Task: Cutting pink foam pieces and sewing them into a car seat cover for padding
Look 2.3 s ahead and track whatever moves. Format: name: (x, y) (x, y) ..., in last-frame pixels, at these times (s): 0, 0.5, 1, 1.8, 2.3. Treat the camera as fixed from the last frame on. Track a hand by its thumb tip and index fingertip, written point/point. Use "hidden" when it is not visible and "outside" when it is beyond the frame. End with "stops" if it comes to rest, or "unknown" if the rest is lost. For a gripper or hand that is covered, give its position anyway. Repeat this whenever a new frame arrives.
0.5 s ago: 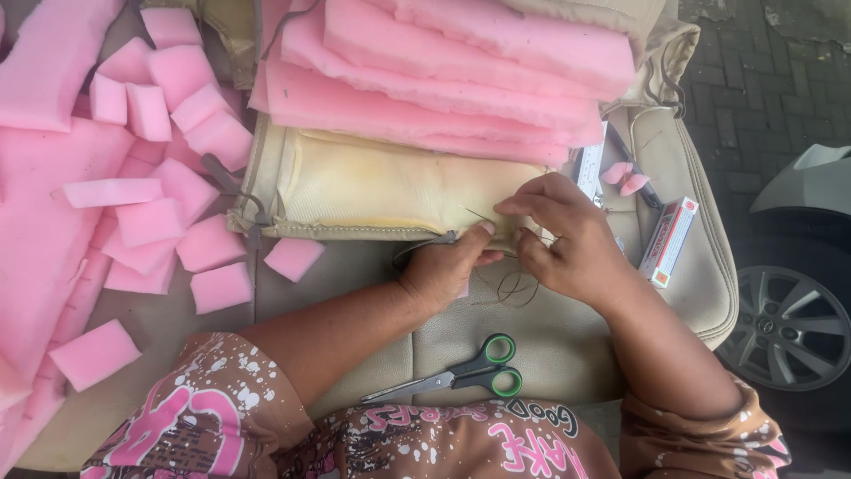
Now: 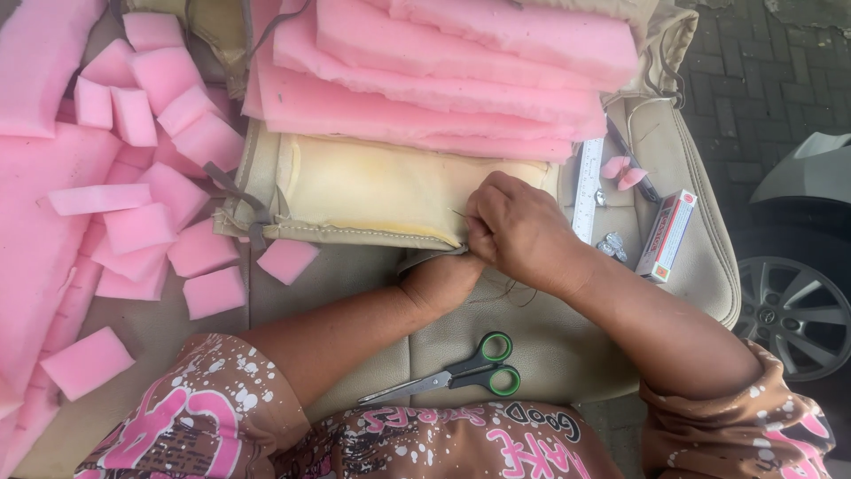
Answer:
sewing needle with brown thread: (465, 217) (484, 230) (503, 244) (500, 241) (776, 418)
left hand: (487, 229)/(487, 227) (489, 240)/(491, 237) (485, 221)/(473, 246) (479, 221)/(483, 235) (481, 228)/(499, 271)
right hand: (474, 211)/(482, 212) (566, 219)/(561, 232) (515, 243)/(518, 207) (513, 236)/(505, 240) (743, 458)/(730, 443)

